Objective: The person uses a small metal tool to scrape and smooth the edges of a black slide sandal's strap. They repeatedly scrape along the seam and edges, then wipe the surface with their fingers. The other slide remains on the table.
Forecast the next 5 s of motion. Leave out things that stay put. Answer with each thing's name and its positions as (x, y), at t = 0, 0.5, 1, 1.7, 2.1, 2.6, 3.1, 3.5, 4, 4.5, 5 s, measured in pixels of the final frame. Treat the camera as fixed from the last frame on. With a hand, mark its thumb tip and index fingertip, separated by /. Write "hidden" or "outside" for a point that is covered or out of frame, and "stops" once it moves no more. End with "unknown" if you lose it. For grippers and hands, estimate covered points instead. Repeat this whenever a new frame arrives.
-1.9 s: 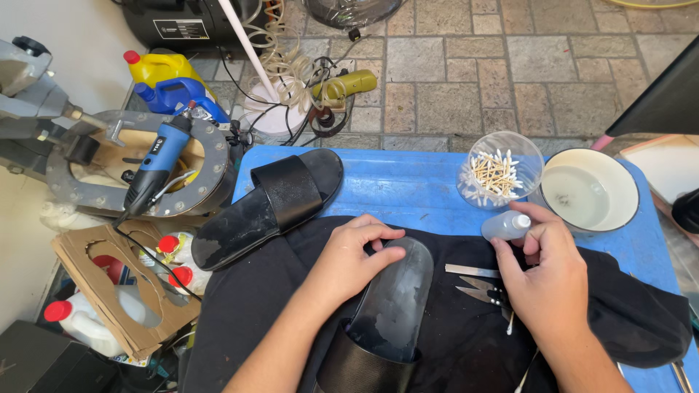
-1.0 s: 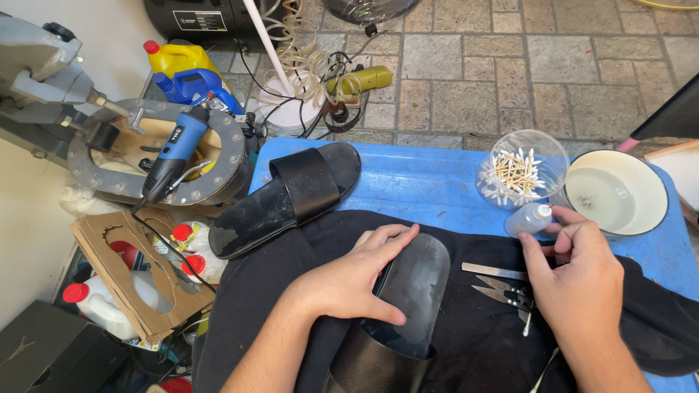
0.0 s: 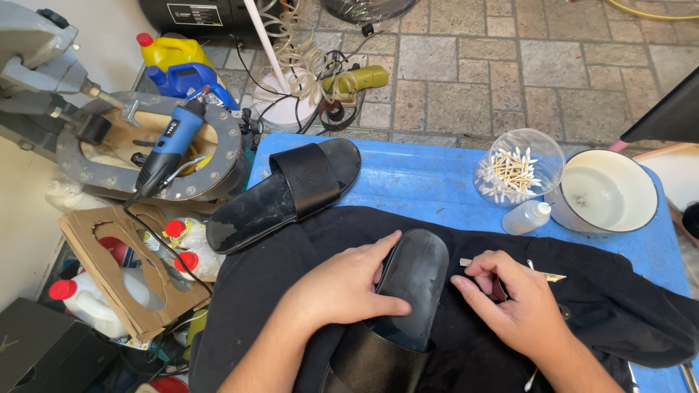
black slide sandal: (399, 317) (400, 316) (402, 315) (383, 309) (406, 315) stops
small blue-and-white printed sandpaper piece: hidden hidden hidden (529, 282) (478, 296) (444, 284) (446, 282) (446, 282) (439, 278) (435, 280) (443, 282)
left hand: (402, 312)/(395, 227) (393, 316)/(395, 230) (384, 347)/(378, 250) (341, 309)/(349, 300) (383, 291)/(395, 277) (390, 285)/(404, 266) (391, 281)/(405, 266) stops
right hand: (458, 285)/(472, 273) (461, 285)/(473, 275) (467, 281)/(473, 262) (492, 268)/(512, 278) (438, 312)/(434, 278) (407, 294)/(420, 281) (413, 302)/(420, 284) (414, 307)/(421, 286) (404, 295)/(421, 275) (402, 289)/(421, 272) (412, 310)/(417, 283)

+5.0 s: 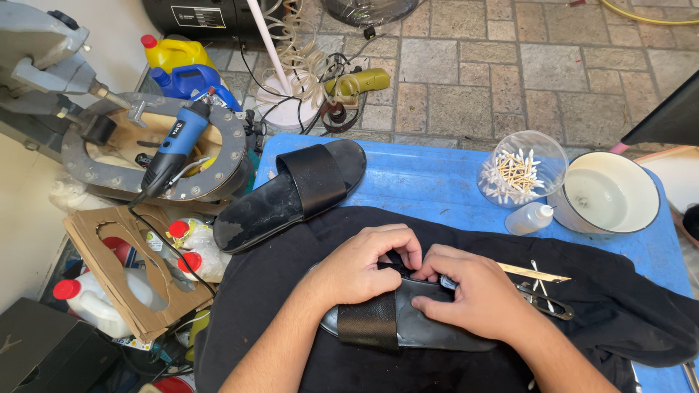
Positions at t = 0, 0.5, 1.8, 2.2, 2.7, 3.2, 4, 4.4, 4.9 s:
black slide sandal: (410, 314) (409, 315) (416, 303) (417, 270) (395, 285) (394, 286) (395, 305) (379, 302) (380, 301)
small blue-and-white printed sandpaper piece: (448, 282) (437, 281) hidden hidden hidden hidden (473, 287) (483, 265) hidden
left hand: (396, 277)/(410, 263) (393, 279)/(408, 264) (411, 283)/(416, 283) (402, 257)/(378, 205) (373, 271)/(369, 245) (381, 272)/(371, 248) (383, 281)/(389, 261) (372, 289)/(367, 261) (368, 289)/(365, 264)
right hand: (416, 309)/(422, 282) (400, 295)/(421, 275) (459, 281)/(455, 271) (437, 293)/(440, 302) (419, 333)/(401, 313) (417, 336)/(418, 326) (455, 294)/(436, 250) (458, 249)/(450, 237) (443, 254)/(436, 248)

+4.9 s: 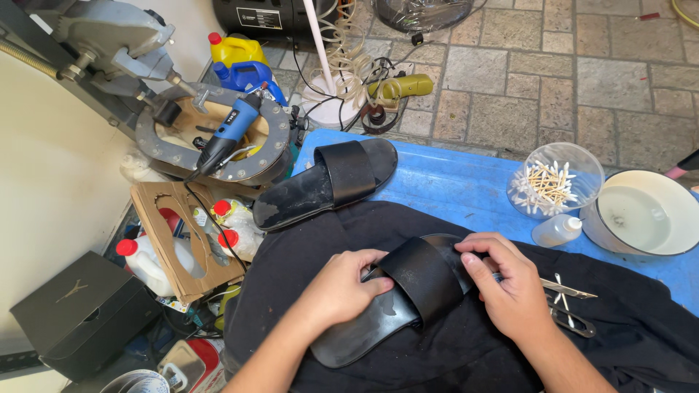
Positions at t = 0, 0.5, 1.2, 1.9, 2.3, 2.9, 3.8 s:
left hand: (388, 284)/(388, 259) (399, 288)/(398, 263) (412, 293)/(387, 267) (390, 268)/(386, 256) (389, 280)/(375, 257) (335, 277)/(341, 259) (378, 287)/(371, 291)

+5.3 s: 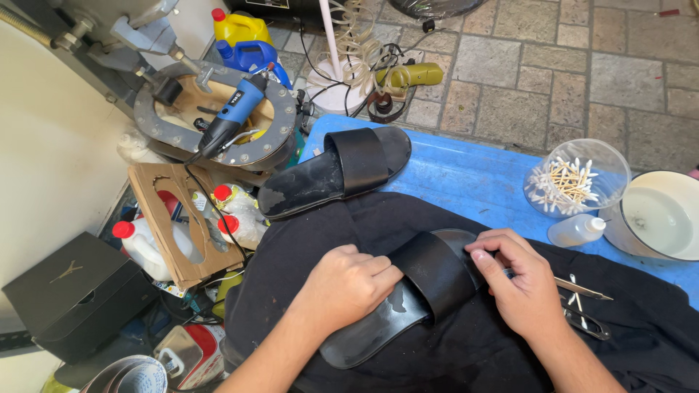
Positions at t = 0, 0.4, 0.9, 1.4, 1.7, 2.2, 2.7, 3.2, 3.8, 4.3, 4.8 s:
black slide sandal: (404, 295) (406, 293) (405, 283) (385, 266) stops
small blue-and-white printed sandpaper piece: hidden hidden (545, 256) (526, 271) (502, 274) (465, 279) (460, 278) (460, 283) (462, 278) hidden hidden
left hand: (394, 284)/(383, 285) (388, 280)/(385, 284) (439, 304)/(410, 261) (411, 274)/(383, 273) (425, 223)/(403, 213) (428, 219)/(423, 217) stops
right hand: (477, 253)/(471, 251) (482, 251)/(476, 245) (521, 247)/(520, 237) (497, 261)/(491, 252) (462, 313)/(447, 291) (454, 304)/(470, 301) (452, 303)/(464, 300) (457, 302)/(456, 293) (454, 303)/(453, 292) (472, 322)/(480, 311) (449, 299)/(452, 288)

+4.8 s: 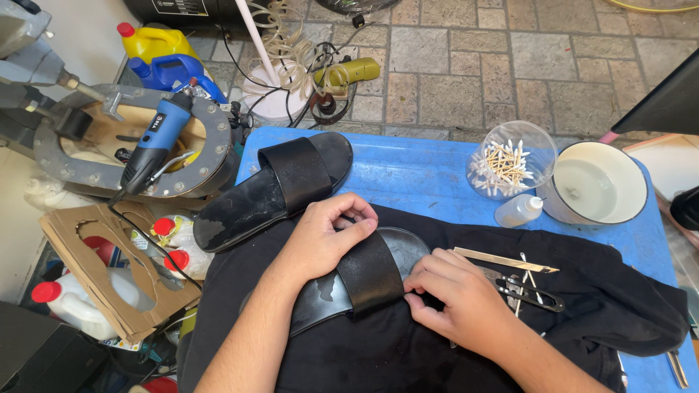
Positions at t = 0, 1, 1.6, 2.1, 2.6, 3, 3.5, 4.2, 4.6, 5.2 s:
black slide sandal: (343, 284) (342, 284) (340, 283) (398, 323) (393, 330) (391, 333) stops
left hand: (375, 225)/(373, 222) (371, 221)/(371, 222) (387, 287)/(375, 240) (407, 302)/(361, 248) (423, 292)/(413, 259) (410, 289)/(421, 275) (410, 286)/(419, 274) (419, 272)/(424, 266) (416, 284)/(421, 274) (418, 276)/(419, 270)
right hand: (410, 300)/(411, 290) (416, 301)/(416, 289) (433, 279)/(437, 269) (428, 295)/(407, 256) (415, 310)/(417, 256) (414, 312)/(418, 250) (416, 311)/(419, 251) (414, 313)/(416, 254) (416, 314)/(417, 255) (420, 313)/(419, 261)

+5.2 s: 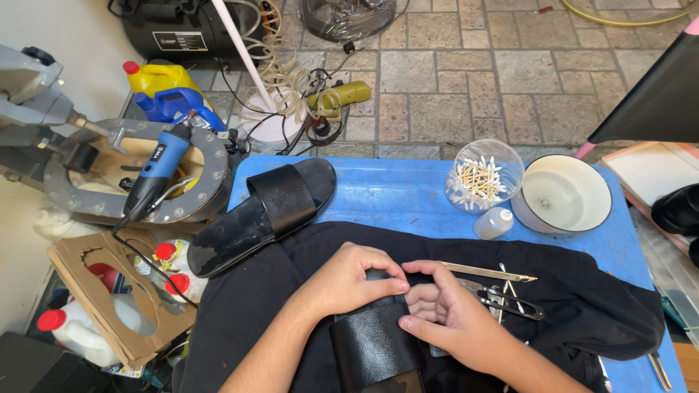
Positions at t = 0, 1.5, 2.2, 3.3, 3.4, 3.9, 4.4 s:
black slide sandal: (377, 347) (391, 346) stops
slim metal scalpel: (487, 272) (456, 285) (453, 311) (456, 307) (456, 307) (450, 307) (435, 304)
left hand: (402, 289)/(403, 283) (396, 270)/(399, 254) (400, 264)/(402, 256) stops
right hand: (406, 325)/(405, 274) (463, 299)/(454, 278) (441, 321)/(426, 297) (445, 314)/(428, 291) (444, 317)/(429, 292) (437, 313)/(423, 294) (437, 316)/(424, 296)

